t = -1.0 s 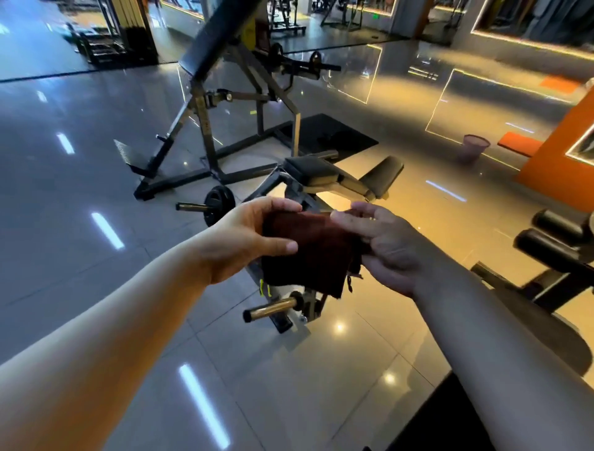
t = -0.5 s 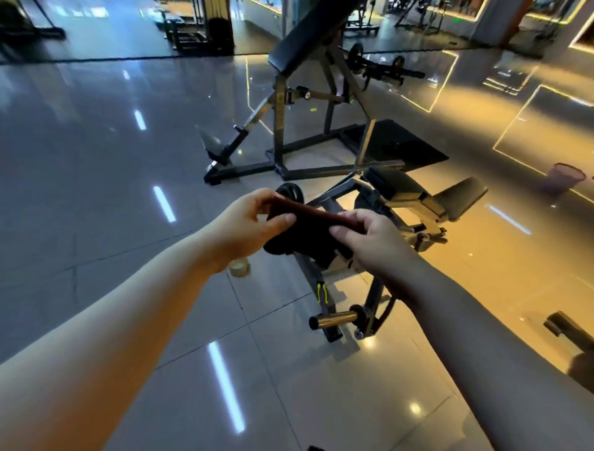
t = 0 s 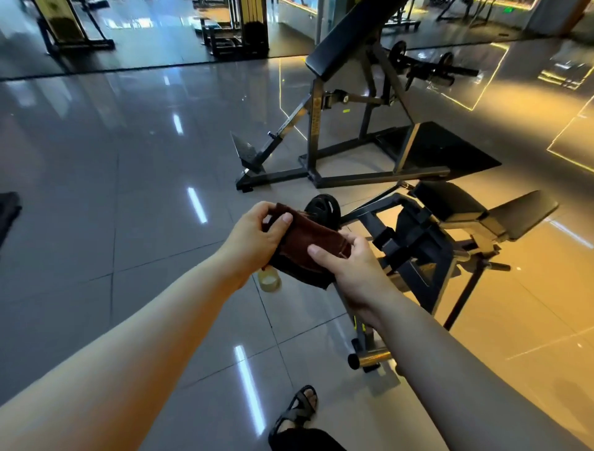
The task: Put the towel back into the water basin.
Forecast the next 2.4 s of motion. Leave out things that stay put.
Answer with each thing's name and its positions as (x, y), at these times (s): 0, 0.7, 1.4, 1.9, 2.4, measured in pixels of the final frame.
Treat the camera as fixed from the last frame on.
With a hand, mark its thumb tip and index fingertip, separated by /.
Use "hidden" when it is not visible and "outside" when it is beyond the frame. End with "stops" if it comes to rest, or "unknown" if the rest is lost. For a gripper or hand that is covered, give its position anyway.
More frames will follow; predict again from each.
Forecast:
folded dark maroon towel: (304, 245) (273, 218) (248, 225) (262, 261) (271, 281)
left hand: (289, 211)/(289, 213) (267, 204)/(269, 204) (242, 216)/(246, 216) (258, 252)/(261, 251) (267, 273)/(271, 272)
right hand: (312, 246)/(330, 235) (279, 226)/(283, 225) (255, 232)/(258, 233) (267, 268)/(270, 269) (274, 289)/(279, 290)

